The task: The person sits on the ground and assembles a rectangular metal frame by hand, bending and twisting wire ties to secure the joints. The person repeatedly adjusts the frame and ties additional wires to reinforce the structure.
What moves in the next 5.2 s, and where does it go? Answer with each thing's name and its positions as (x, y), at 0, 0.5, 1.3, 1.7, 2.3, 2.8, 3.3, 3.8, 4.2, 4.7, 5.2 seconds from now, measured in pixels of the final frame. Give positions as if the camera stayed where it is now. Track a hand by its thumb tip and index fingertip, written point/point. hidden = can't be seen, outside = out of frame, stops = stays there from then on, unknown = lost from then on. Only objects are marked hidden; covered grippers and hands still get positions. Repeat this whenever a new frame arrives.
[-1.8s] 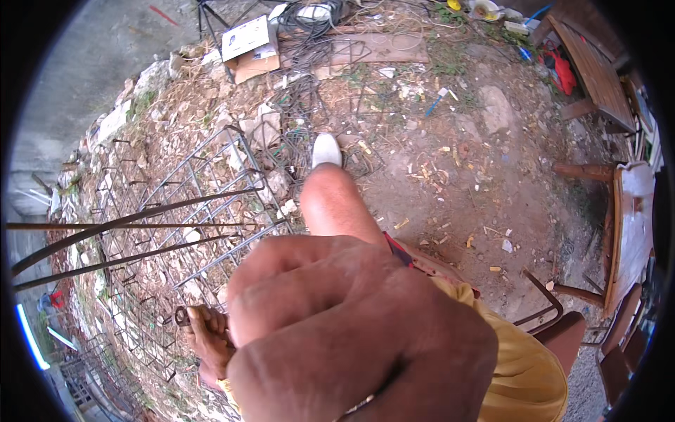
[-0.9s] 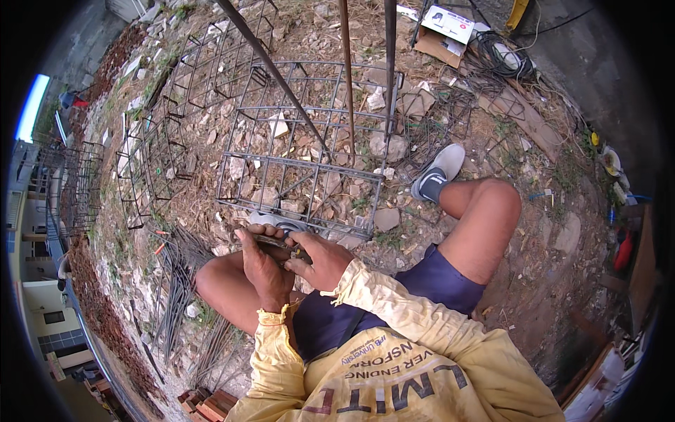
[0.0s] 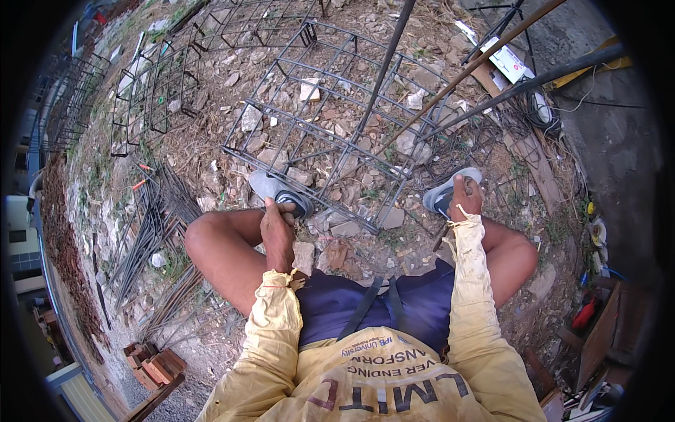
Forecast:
rebar cage frame with long upright rods: (337, 124) (337, 124) (337, 124) (340, 132) (334, 127) (334, 121) (341, 111) (310, 79) (290, 59) (297, 65) (310, 75)
metal tying pincers: (448, 219) (427, 230) (394, 247) stops
left hand: (269, 200)/(291, 210) (314, 209)/(339, 208) (300, 206)/(308, 213) (317, 191)/(327, 200) (317, 201)/(327, 203) (299, 196)/(304, 199) (279, 190)/(289, 193) (260, 195)/(280, 200) (312, 97)/(292, 82) (316, 97)/(312, 89) (325, 93)/(322, 90)
right hand: (453, 178)/(455, 181) (362, 222)/(365, 207) (425, 196)/(412, 203) (420, 193)/(416, 197) (425, 171)/(412, 176) (419, 148)/(401, 157) (369, 72)/(342, 84) (283, 18)/(269, 33) (248, 49)/(244, 41) outside (449, 70)/(433, 82)

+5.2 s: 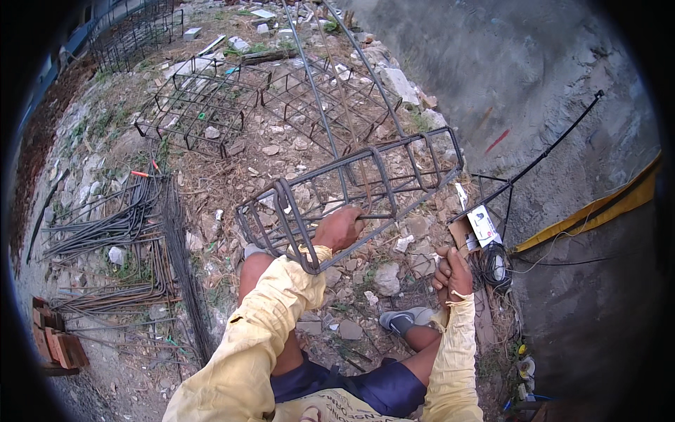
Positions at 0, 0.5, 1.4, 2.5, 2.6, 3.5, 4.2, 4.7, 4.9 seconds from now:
rebar cage frame with long upright rods: (348, 195) (335, 209) (349, 209) (335, 171) (335, 171) (327, 168) stops
thin tie wire: hidden (359, 86) (401, 48) hidden hidden (348, 208) (346, 199) (344, 213) (347, 219)
left hand: (364, 222)/(360, 217) (372, 231)/(368, 228) (367, 230)/(364, 225) (339, 213)/(343, 200) (337, 211)/(341, 200) (331, 212)/(327, 213) (325, 208)/(320, 202) (329, 230)/(327, 234) (333, 237)/(331, 240)
right hand: (457, 243)/(442, 246) (355, 97)/(367, 97) (389, 69)/(392, 72) (377, 221)/(377, 220) (374, 218)/(373, 217) (357, 205)/(352, 196) (345, 200)/(341, 187) (351, 206)/(344, 197) (363, 205)/(358, 205)

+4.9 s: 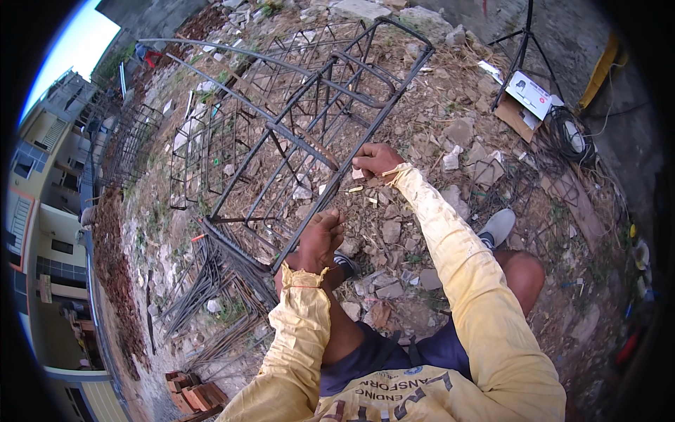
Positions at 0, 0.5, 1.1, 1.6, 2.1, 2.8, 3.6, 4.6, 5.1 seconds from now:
rebar cage frame with long upright rods: (308, 142) (313, 141) (311, 141) (314, 139) (313, 137) (314, 141) (324, 139) (315, 142) (284, 170)
thin tie wire: (343, 185) (345, 184) (330, 179) (336, 177) (334, 185) (346, 185) (356, 176) (344, 180) hidden
left hand: (336, 211)/(337, 214) (355, 195)/(361, 197) (315, 177)/(316, 171) (322, 167)/(326, 168) (323, 190)/(317, 193) (340, 202)/(342, 187) (362, 204)/(354, 191) (369, 282)/(358, 237) (323, 205)/(311, 194)
right hand: (351, 161)/(348, 162) (345, 182)/(341, 180) (336, 178)/(340, 174) (339, 178)/(342, 178) (344, 184)/(345, 184) (349, 189)/(345, 187) (356, 181)/(358, 185) (345, 178)/(343, 190) (433, 238)/(435, 244)

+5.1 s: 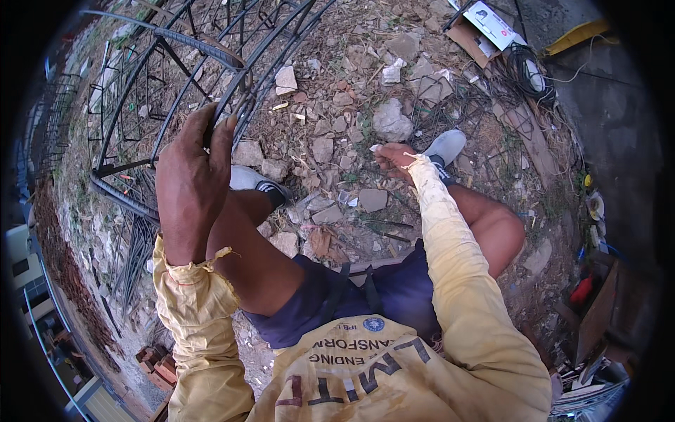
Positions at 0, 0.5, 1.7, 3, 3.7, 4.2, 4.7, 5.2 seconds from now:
rebar cage frame with long upright rods: (195, 84) (204, 41) (220, 35) (217, 37) (214, 37) (218, 33) (210, 33) (216, 26)
metal tying pincers: (398, 231) hidden (435, 41) (279, 105) (288, 103) (262, 121) (265, 114) (281, 101)
left hand: (233, 115)/(219, 103) (179, 96)/(169, 99) (211, 82)/(204, 108) (220, 88)/(205, 106) (207, 94)/(196, 100) (208, 89)/(199, 96) (196, 92)/(191, 96) (192, 92)/(186, 97)
right hand: (379, 155)/(380, 161) (388, 225)/(392, 217) (440, 84)/(427, 70) (294, 125)/(288, 107) (285, 121)/(296, 133) (265, 130)/(266, 154) (269, 135)/(271, 140) (291, 126)/(299, 119)

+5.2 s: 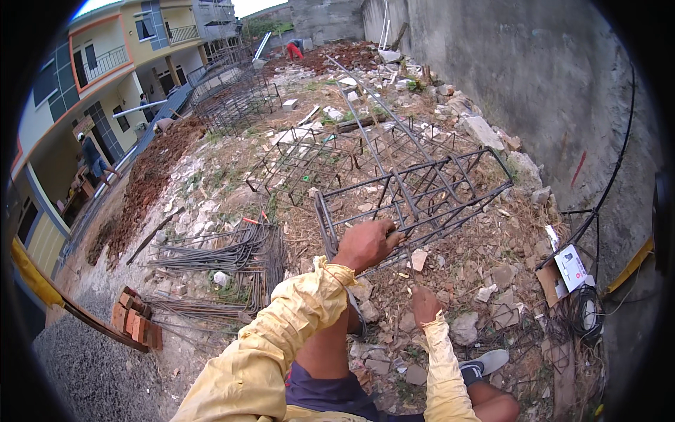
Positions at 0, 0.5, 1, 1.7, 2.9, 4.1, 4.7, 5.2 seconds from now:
rebar cage frame with long upright rods: (409, 200) (410, 205) (410, 202) (401, 204) (404, 210) (406, 211) (415, 219) (412, 218)
metal tying pincers: (411, 272) (399, 271) (400, 271) (410, 264) (415, 278) (414, 285) (415, 292) (411, 290)
thin tie wire: (400, 243) (399, 242) (400, 241) (400, 237) (406, 245) (408, 243) (414, 252) (413, 248)
left hand: (395, 237)/(385, 234) (398, 237)/(386, 232) (394, 229)/(382, 225) (385, 224)/(381, 209) (327, 259)/(337, 259) (335, 261)/(340, 261) stops
right hand: (410, 290)/(414, 290) (407, 286)/(395, 290) (407, 280)/(390, 290) (410, 285)/(420, 279) (419, 289)/(424, 291) (419, 291)/(404, 293) (417, 300)/(409, 298) (415, 296)/(402, 295)

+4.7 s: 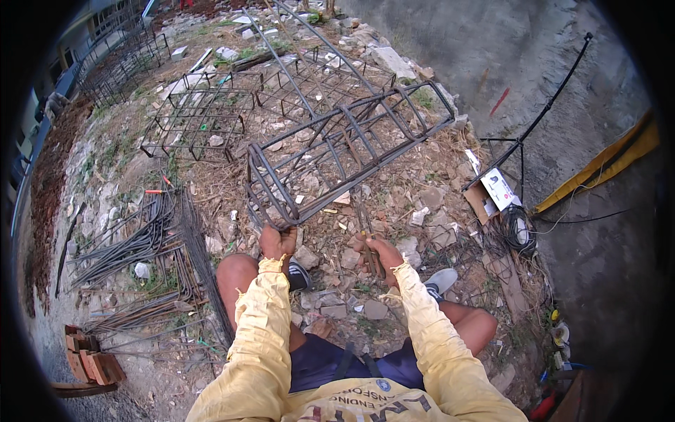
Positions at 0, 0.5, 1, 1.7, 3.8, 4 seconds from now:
rebar cage frame with long upright rods: (346, 151) (343, 150) (344, 150) (344, 150) (372, 237) (385, 241)
metal tying pincers: (365, 230) (362, 230) (359, 229) (359, 223) (348, 310) (350, 311)
left hand: (270, 218)/(273, 213) (269, 215)/(273, 211) (270, 216)/(273, 212) (270, 219)/(275, 210) (348, 301)/(350, 301) (357, 312)/(352, 305)
right hand: (369, 238)/(359, 238) (369, 235)/(353, 237) (365, 235)/(355, 227) (364, 236)/(360, 243) (421, 303)/(414, 306) (429, 310)/(423, 308)

